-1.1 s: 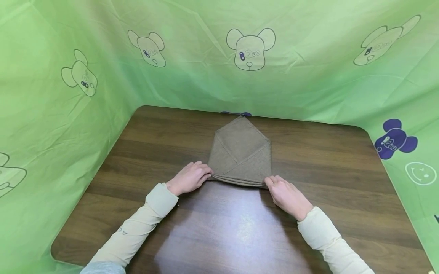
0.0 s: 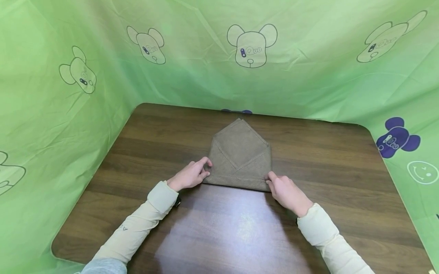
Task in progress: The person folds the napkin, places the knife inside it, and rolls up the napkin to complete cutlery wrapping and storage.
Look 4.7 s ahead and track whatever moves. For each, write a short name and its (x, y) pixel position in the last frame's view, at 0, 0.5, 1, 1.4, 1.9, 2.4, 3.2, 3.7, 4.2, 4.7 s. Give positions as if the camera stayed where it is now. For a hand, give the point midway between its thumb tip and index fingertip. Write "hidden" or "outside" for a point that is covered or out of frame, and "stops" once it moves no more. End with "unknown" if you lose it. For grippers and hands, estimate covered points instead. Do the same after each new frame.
left hand: (214, 171) (213, 169) (211, 173) (213, 175) (213, 180) (214, 184) (209, 182) (211, 178) (210, 175) (210, 171)

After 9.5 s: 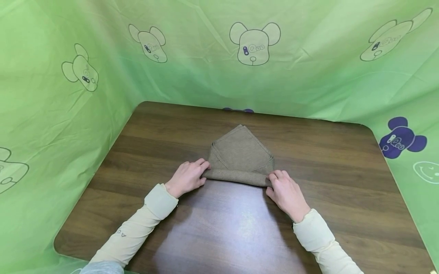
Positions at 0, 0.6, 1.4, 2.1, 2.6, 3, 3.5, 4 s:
left hand: (210, 174) (208, 171) (209, 167) (210, 162) stops
right hand: (275, 185) (277, 184) (276, 177) (276, 174) stops

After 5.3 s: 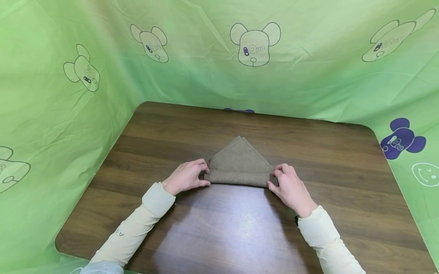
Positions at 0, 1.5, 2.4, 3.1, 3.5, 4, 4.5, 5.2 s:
left hand: (213, 180) (212, 173) (211, 167) (211, 167) (210, 166) (210, 166) (210, 168) (212, 171)

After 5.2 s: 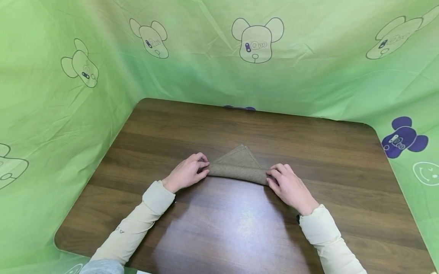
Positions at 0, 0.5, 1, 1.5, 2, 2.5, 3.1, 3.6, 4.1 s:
left hand: (212, 169) (213, 173) (210, 171) (210, 169) (210, 166) (210, 161) (211, 156) (212, 152) (213, 150)
right hand: (273, 178) (274, 181) (276, 180) (276, 177) (276, 175) (277, 170) (278, 163) (279, 160) (280, 158)

